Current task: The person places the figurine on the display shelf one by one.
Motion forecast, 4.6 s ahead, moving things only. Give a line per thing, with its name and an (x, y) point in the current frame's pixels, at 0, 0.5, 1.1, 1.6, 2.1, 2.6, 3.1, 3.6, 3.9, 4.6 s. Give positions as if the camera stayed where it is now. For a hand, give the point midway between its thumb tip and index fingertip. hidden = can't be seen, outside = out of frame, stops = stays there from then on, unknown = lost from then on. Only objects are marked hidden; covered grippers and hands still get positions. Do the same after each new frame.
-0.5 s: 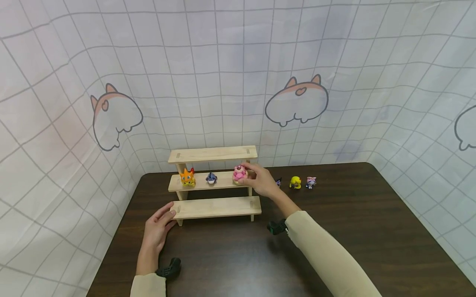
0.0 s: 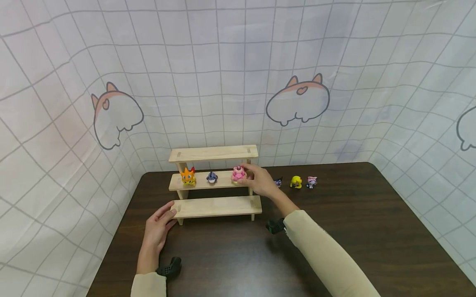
right hand: (238, 172) (238, 171) (243, 170) (274, 179) (311, 177) (318, 177) (312, 176) (308, 177) stops

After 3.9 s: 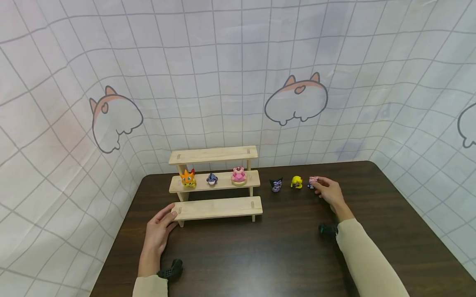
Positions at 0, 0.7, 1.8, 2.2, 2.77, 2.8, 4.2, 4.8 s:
small pink and white figurine: (313, 182) (312, 185) (308, 188) (299, 188) (288, 185) (287, 185) (224, 198) (201, 206)
right hand: (309, 178) (310, 180) (306, 184) (297, 182) (286, 181) (285, 181) (223, 194) (201, 202)

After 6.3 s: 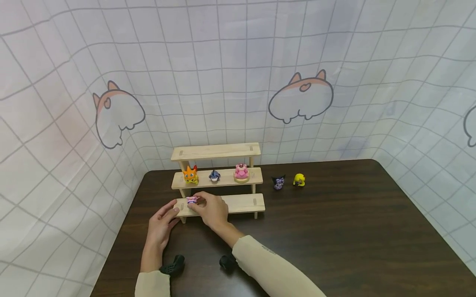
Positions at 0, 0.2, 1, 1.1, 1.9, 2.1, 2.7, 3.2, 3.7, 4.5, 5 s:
right hand: (192, 198) (193, 198) (202, 201) (204, 204) (260, 200) (279, 191) (307, 180) (303, 177) (298, 178) stops

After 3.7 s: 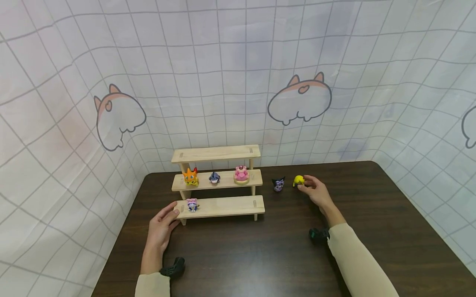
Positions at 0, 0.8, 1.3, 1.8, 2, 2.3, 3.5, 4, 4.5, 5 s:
yellow figurine: (299, 181) (298, 181) (299, 181) (302, 182) (302, 184) (301, 189) (294, 189) (279, 188) (262, 195) (248, 201)
right hand: (298, 179) (296, 179) (296, 179) (299, 179) (299, 181) (298, 186) (291, 187) (276, 188) (260, 193) (245, 200)

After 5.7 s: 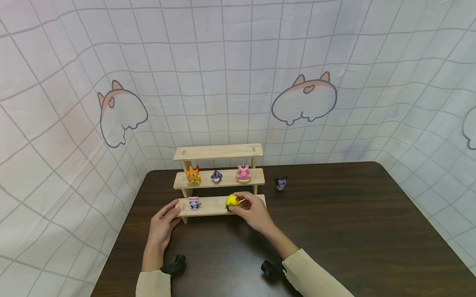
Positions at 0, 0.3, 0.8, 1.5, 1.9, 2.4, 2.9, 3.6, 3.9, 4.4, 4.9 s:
yellow figurine: (232, 202) (226, 200) (223, 199) (221, 200) stops
right hand: (230, 199) (225, 198) (221, 196) (220, 197) (219, 198) (218, 198) (218, 198) (219, 198) (223, 199) (239, 205) (269, 198)

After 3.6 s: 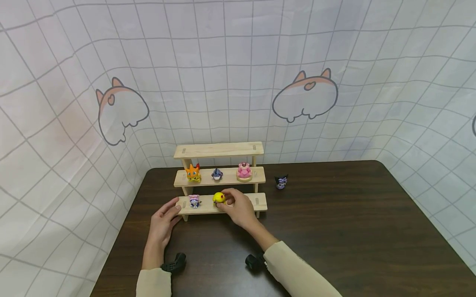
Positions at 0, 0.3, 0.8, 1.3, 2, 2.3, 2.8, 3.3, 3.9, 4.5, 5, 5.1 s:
right hand: (220, 196) (224, 198) (240, 203) (270, 196) (287, 184) (285, 180) (280, 179) (279, 180) (280, 180) (282, 181) (287, 182) (288, 182)

